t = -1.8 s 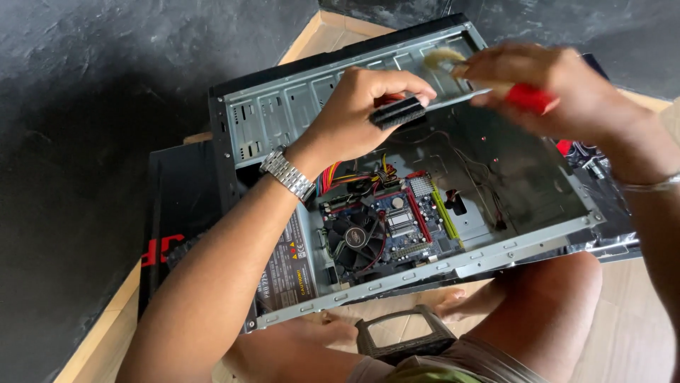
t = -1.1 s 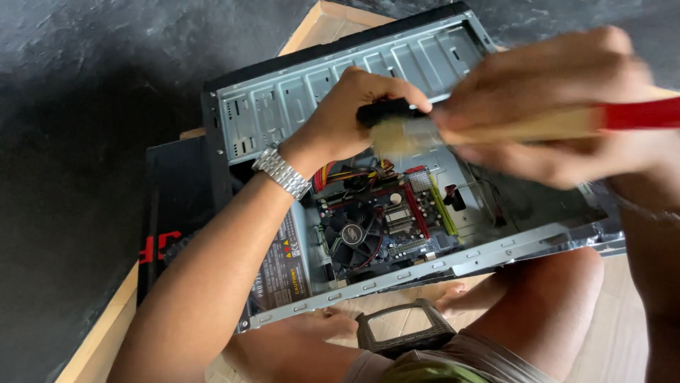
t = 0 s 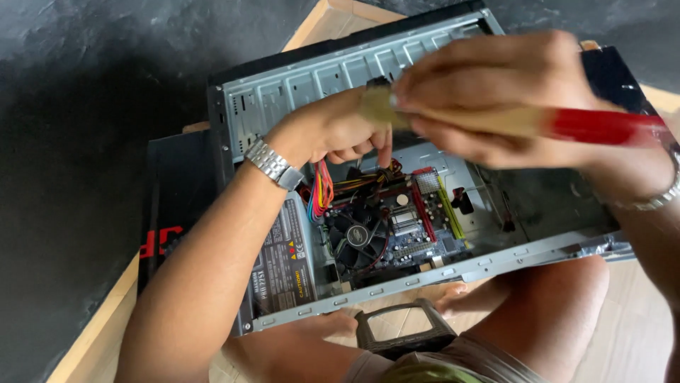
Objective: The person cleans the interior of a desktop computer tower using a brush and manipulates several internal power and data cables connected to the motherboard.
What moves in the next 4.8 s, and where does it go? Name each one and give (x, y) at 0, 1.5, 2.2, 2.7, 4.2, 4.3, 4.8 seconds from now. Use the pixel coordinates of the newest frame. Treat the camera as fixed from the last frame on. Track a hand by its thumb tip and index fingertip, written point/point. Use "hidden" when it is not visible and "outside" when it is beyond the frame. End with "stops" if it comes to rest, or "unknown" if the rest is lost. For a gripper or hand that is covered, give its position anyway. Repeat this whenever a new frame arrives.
wooden paintbrush with red tip: (510, 120) (476, 134) (523, 51) (531, 70) (543, 36) (548, 40) (542, 55)
black 24-pin power connector with cable: (378, 85) (419, 111) (414, 99) (420, 90) (431, 93) (431, 92) (427, 88)
left hand: (381, 140)/(380, 162) (437, 144)/(425, 132) (429, 125)/(425, 84) (435, 129)/(427, 75) (416, 105)/(436, 67) (422, 113)/(437, 67) (443, 128)/(444, 70)
right hand: (420, 115)/(408, 91) (427, 116)/(416, 96) (463, 95)/(458, 67) (458, 95)/(456, 70) (481, 53)/(483, 28) (477, 61)/(482, 31) (484, 97)/(480, 41)

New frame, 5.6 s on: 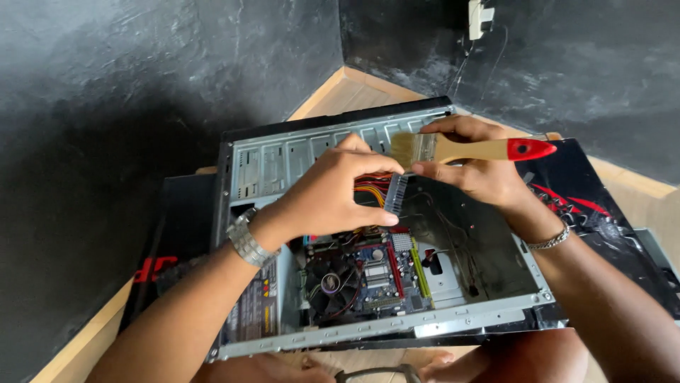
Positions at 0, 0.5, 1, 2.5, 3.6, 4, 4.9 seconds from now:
wooden paintbrush with red tip: (470, 150) (476, 258) (403, 289) (381, 256) (389, 259) (404, 259) (395, 283)
black 24-pin power connector with cable: (395, 195) (331, 276) (310, 291) (316, 280) (307, 272) (312, 273) (314, 276)
left hand: (396, 230)/(404, 178) (344, 290)/(325, 257) (344, 293)/(299, 296) (329, 286)/(311, 281) (327, 282)/(307, 276) (326, 281)/(297, 285) (308, 281)/(303, 279)
right hand: (413, 168)/(425, 127) (398, 283)/(380, 241) (363, 284)/(345, 283) (352, 265)/(320, 277) (355, 265)/(327, 268) (356, 262)/(331, 266) (343, 292)/(325, 291)

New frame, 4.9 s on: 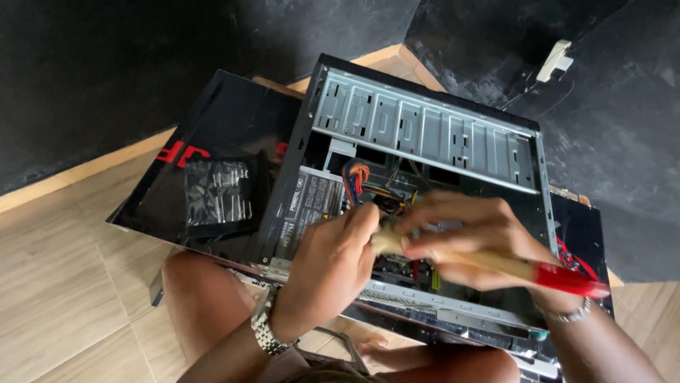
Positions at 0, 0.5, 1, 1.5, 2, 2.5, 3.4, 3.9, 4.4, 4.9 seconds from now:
wooden paintbrush with red tip: (489, 262) (501, 271) (509, 261) (510, 276) (521, 264) (508, 252) (468, 238) (452, 149) (451, 152) (461, 153)
left hand: (369, 228)/(371, 225) (377, 236)/(371, 232) (366, 243)/(375, 236) (370, 250)/(396, 213) (371, 243)/(376, 236) (388, 237)/(365, 226) (385, 236)/(363, 226) (386, 236)/(369, 225) (396, 200)/(426, 189) (398, 232)/(382, 203)
right hand: (426, 251)/(409, 243) (428, 254)/(409, 246) (436, 258)/(419, 255) (430, 258)/(414, 259) (436, 250)/(422, 245) (443, 238)/(433, 233) (434, 270)/(418, 263) (452, 138)/(449, 134) (471, 145)/(450, 129) (484, 138)/(468, 125)

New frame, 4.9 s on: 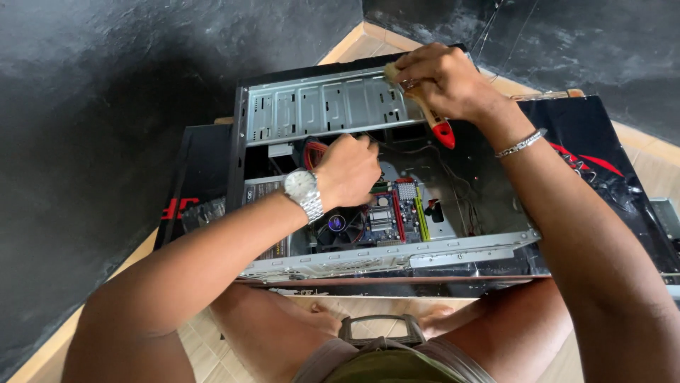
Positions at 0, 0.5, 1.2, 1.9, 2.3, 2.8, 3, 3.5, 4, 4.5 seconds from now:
bundle of multicolored power cables: hidden hidden (348, 141) (353, 135) (358, 138) (363, 141) (363, 141) (367, 143) (376, 163) (362, 161)
thin wire twist tie: hidden hidden (343, 145) (349, 140) (356, 144) (367, 144) (369, 141) (377, 131) (378, 134) (363, 136)
left hand: (379, 201)/(356, 181) (357, 171)/(361, 180) (339, 156)/(337, 138) (353, 156)/(345, 138) (360, 153)/(352, 145) (358, 146)/(354, 147) (351, 142)/(350, 140) (353, 142)/(349, 144) (356, 166)/(358, 155) (355, 132)/(355, 125)
right hand: (415, 84)/(395, 79) (401, 103)/(379, 110) (363, 151)/(363, 151) (362, 145)/(362, 143) (362, 148)/(368, 148) (376, 140)/(387, 145) (384, 142)/(393, 140) (382, 137)/(389, 138) (379, 136)/(372, 137) (377, 146)/(364, 149)

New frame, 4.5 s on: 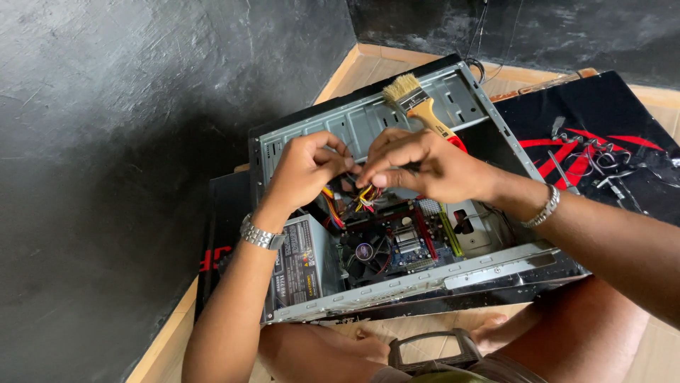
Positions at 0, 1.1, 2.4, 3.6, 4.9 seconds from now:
thin wire twist tie: (359, 170) (387, 166) (379, 161) (388, 175) (417, 177)
left hand: (353, 166)/(352, 158) (357, 181)/(370, 165) (365, 203)/(366, 192) (361, 218)/(378, 189) (359, 219)/(376, 167)
right hand: (371, 180)/(360, 185) (377, 177)/(387, 193) (383, 175)/(391, 175) (386, 182)/(388, 181) (392, 175)/(390, 179)

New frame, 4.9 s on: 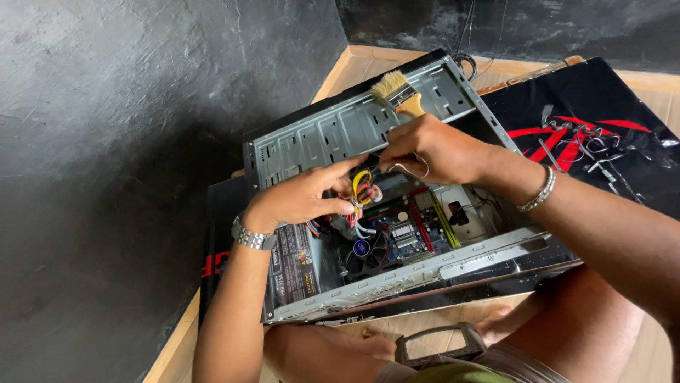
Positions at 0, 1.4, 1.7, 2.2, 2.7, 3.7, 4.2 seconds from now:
bundle of multicolored power cables: (362, 193) (348, 184) (343, 170) (348, 174) (342, 175) (343, 173) (343, 158)
thin wire twist tie: (409, 168) (432, 154) (573, 64) (672, 86) (608, 113) stops
left hand: (355, 214)/(369, 162) (353, 197)/(352, 175) (347, 185)/(345, 171) (349, 188)/(350, 177) (343, 190)/(348, 174) (349, 195)/(350, 162) (360, 179)/(344, 136)
right hand: (385, 168)/(383, 172) (399, 119)/(402, 125) (555, 3)/(542, 24) outside (618, 142)/(608, 129) (585, 135)/(571, 125) (353, 199)/(363, 176)

